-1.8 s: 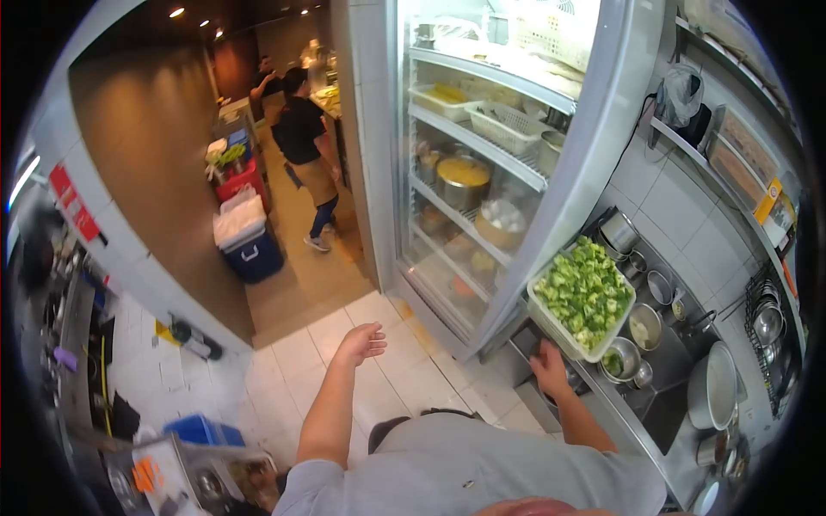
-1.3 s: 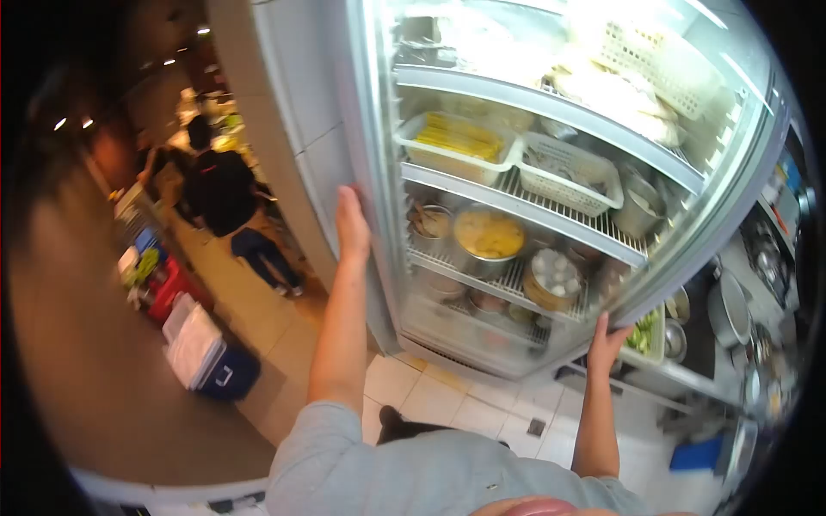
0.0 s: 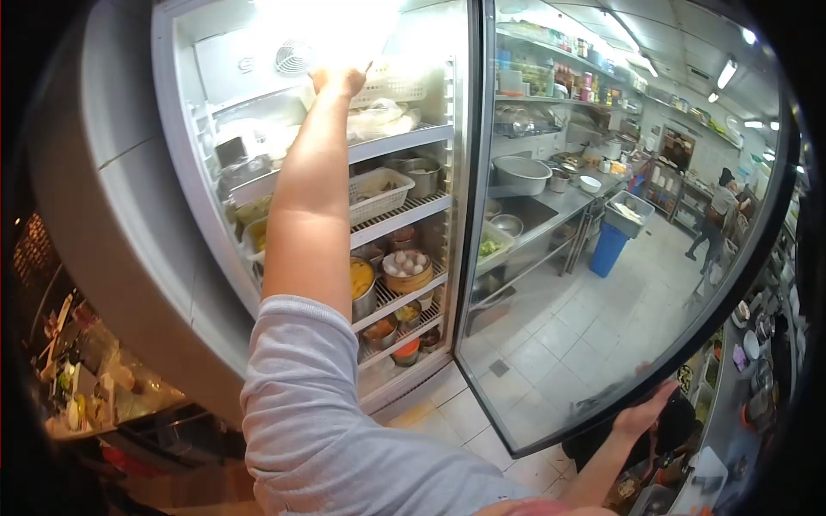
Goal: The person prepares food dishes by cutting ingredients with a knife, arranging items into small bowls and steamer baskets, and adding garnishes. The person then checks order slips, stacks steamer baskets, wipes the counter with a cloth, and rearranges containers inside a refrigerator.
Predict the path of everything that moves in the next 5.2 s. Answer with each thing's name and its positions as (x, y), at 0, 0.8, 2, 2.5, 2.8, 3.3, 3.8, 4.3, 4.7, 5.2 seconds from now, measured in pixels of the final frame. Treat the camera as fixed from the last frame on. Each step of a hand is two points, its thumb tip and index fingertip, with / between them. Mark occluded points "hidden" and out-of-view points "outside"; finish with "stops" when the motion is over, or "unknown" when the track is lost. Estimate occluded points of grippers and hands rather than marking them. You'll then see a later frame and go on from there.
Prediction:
glass refrigerator door: (613, 232) (564, 167) (564, 167) (564, 167) (564, 167) (564, 167) (556, 165) (519, 204) (561, 266) hidden
white plastic basket of bagged food: (385, 77) (404, 97) (413, 112) (416, 96) (397, 92) (390, 79) hidden hidden hidden hidden
left hand: (371, 62)/(348, 62) (422, 84)/(371, 92) (451, 153)/(408, 150) (423, 109)/(390, 120) (357, 66)/(357, 57) (378, 49)/(345, 57) (611, 268)/(610, 263) (587, 299)/(582, 298) (602, 308)/(596, 308) (603, 254)/(600, 257)
right hand: (674, 386)/(660, 363) (521, 138)/(500, 137) (499, 122)/(513, 106) (510, 142)/(496, 133) (544, 327)/(539, 327) (570, 406)/(568, 414) (624, 375)/(627, 380) (667, 366)/(665, 369) (657, 249)/(655, 251) (661, 259)/(661, 264)

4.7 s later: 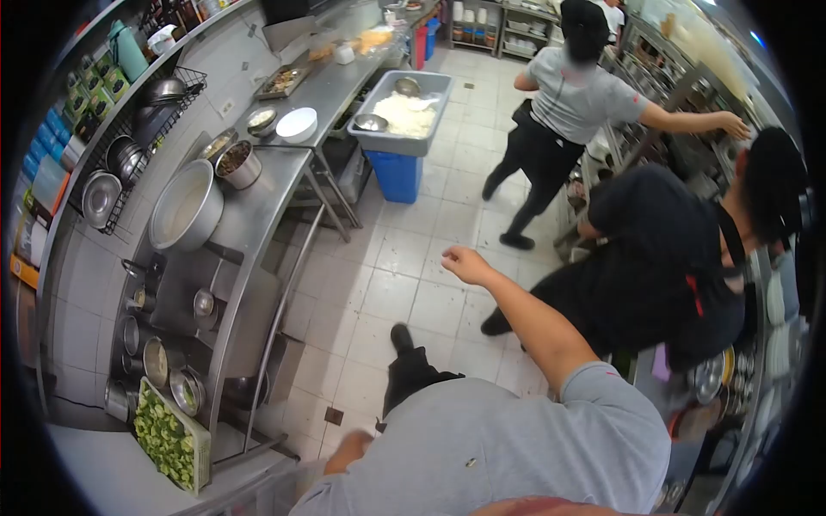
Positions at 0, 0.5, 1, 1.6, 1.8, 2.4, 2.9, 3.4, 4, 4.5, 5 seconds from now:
left hand: (368, 423)/(361, 420) (351, 271)/(354, 270) (454, 72)/(454, 72) (464, 58)/(459, 60) (473, 76)/(468, 79) (492, 85)/(487, 88) (523, 77)/(517, 77) (560, 67)/(557, 69) (559, 59)/(556, 60) (594, 44)/(593, 45) (618, 44)/(620, 46)
right hand: (445, 264)/(447, 259) (481, 212)/(485, 216) (441, 104)/(442, 108) (544, 170)/(552, 178) (537, 139)/(543, 147) (539, 131)/(540, 138) (572, 95)/(573, 100) (617, 74)/(620, 79) (632, 72)/(637, 75) (628, 63)/(634, 71) (618, 46)/(622, 50)

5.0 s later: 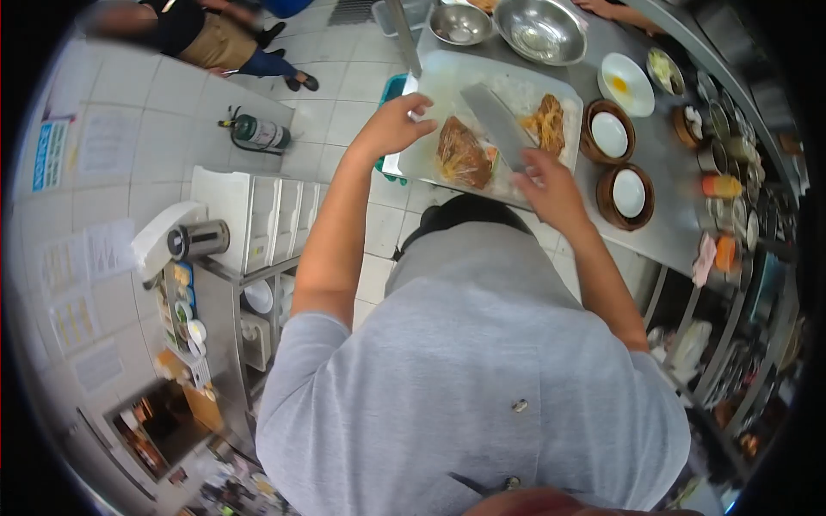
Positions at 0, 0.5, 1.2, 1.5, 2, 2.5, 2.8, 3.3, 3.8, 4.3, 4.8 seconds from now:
plastic bag of brown marinated meat: (462, 152) (453, 160) (479, 142) (593, 132) (619, 134) (615, 133) (623, 135) (627, 132) (616, 105) (444, 63) hidden
left hand: (434, 126)/(429, 107) (459, 134)/(449, 123) (478, 108)/(468, 108) (608, 110)/(593, 101) (607, 133)/(613, 119) (602, 124)/(603, 122) (616, 121)/(614, 120) (629, 140)/(631, 121) (616, 92)/(619, 90) (415, 61)/(431, 48) (409, 109)/(404, 103)
right hand: (519, 181)/(528, 150) (441, 181)/(460, 131) (497, 131)/(480, 134) (616, 129)/(602, 126) (641, 150)/(640, 132) (640, 141)/(638, 138) (650, 138)/(648, 137) (650, 128)/(641, 127) (631, 141)/(631, 128) (586, 153)/(584, 127) (544, 141)/(572, 122)

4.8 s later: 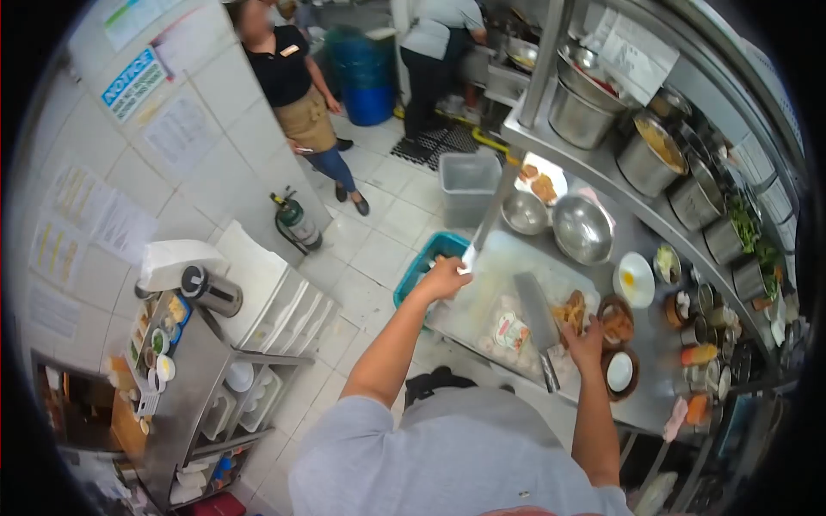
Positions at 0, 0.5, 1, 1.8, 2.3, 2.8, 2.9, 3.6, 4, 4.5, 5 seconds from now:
knotted plastic bag of yellowish marinated meat: (570, 312) (578, 314) (589, 314) (552, 278) (521, 298) (511, 329) (506, 327) (519, 328) (527, 329) (527, 327) (551, 327)
steel cleaver: (537, 320) (537, 320) (537, 320) (589, 319) (532, 286) (518, 303) (525, 320) (525, 341) (574, 310) (567, 305) (567, 305)
left hand: (475, 280)/(468, 271) (580, 298)/(584, 278) (587, 318)/(591, 305) (543, 284)/(540, 274) (517, 297)/(516, 291) (506, 323)/(507, 318) (503, 323)/(503, 319) (500, 333)/(509, 327) (463, 261)/(459, 259) (500, 309)/(520, 296) (538, 324)/(542, 317)
right hand: (567, 328)/(591, 315) (580, 331)/(596, 314) (578, 353)/(589, 338) (604, 362)/(602, 355) (554, 319)/(556, 317) (542, 342)/(537, 339) (549, 353)/(543, 350) (542, 368)/(542, 372) (582, 357)/(581, 350) (562, 350)/(565, 327) (560, 343)/(554, 343)

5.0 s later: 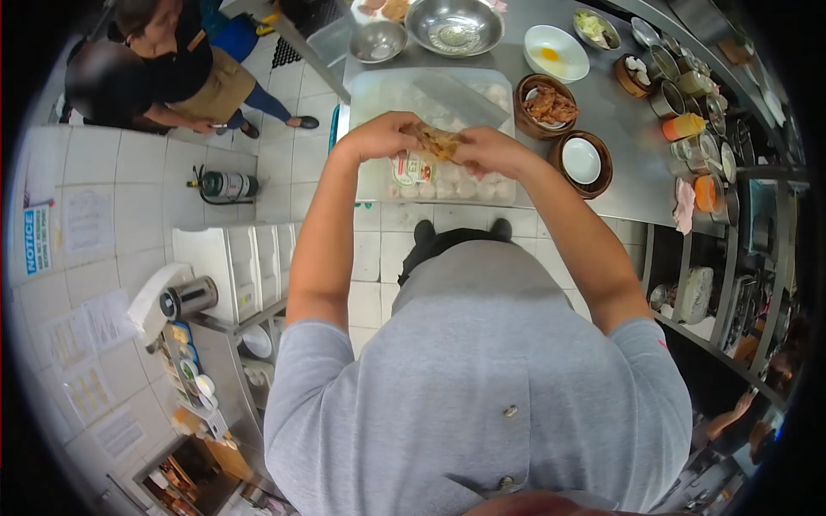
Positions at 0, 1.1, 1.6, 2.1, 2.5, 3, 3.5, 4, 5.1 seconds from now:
knotted plastic bag of yellowish marinated meat: (439, 142) (589, 160) (598, 163) (606, 162) (578, 123) (250, 120) hidden hidden hidden
small steel bowl of red pepper strips: outside outside outside outside outside outside outside outside (576, 116)
left hand: (419, 145)/(427, 135) (571, 158)/(573, 155) (593, 146)/(589, 145) (606, 152)/(605, 134) (567, 118)/(570, 107) (246, 130)/(240, 110) (248, 47)/(231, 42) outside (565, 146)/(571, 130)
right hand: (457, 155)/(455, 157) (607, 170)/(602, 163) (617, 167)/(615, 164) (620, 149)/(613, 144) (625, 162)/(622, 158) (614, 161)/(614, 154) (630, 138)/(629, 133) (617, 88)/(612, 74) (600, 98)/(600, 91)

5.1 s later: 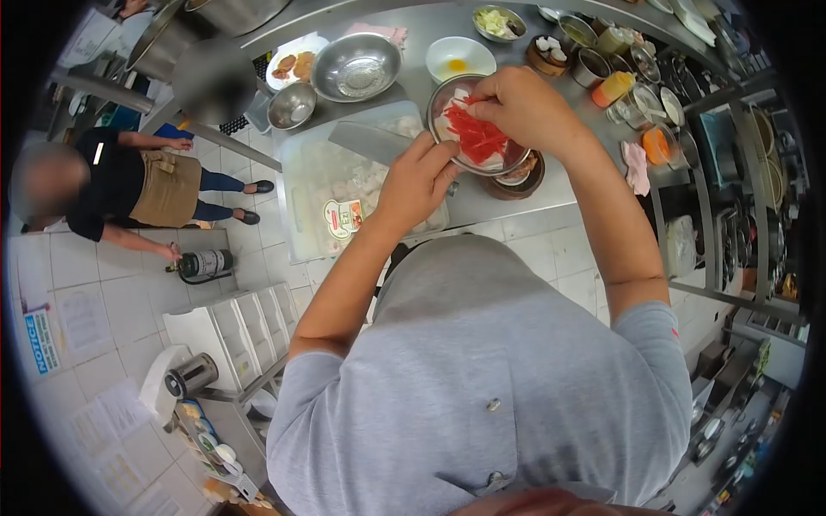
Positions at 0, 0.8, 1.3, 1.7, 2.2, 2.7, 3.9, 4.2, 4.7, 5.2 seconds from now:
small steel bowl of red pepper strips: (476, 126) (449, 137) (421, 134) (411, 142) (439, 145) (409, 151) (463, 144) (435, 138) (329, 137) (154, 20)
left hand: (455, 167)/(456, 151) (437, 170)/(436, 159) (411, 174)/(407, 162) (400, 184)/(396, 171) (424, 188)/(420, 173) (397, 198)/(392, 184) (448, 182)/(446, 169) (427, 177)/(423, 166) (297, 199)/(282, 192) (95, 86)/(83, 90)
right hand: (477, 107)/(479, 98) (520, 148)/(521, 147) (518, 151)/(522, 152) (518, 153)/(524, 158) (447, 133)/(451, 132) (438, 90)/(443, 93) (489, 128)/(488, 125) (524, 149)/(520, 144) (515, 91)/(512, 86) outside

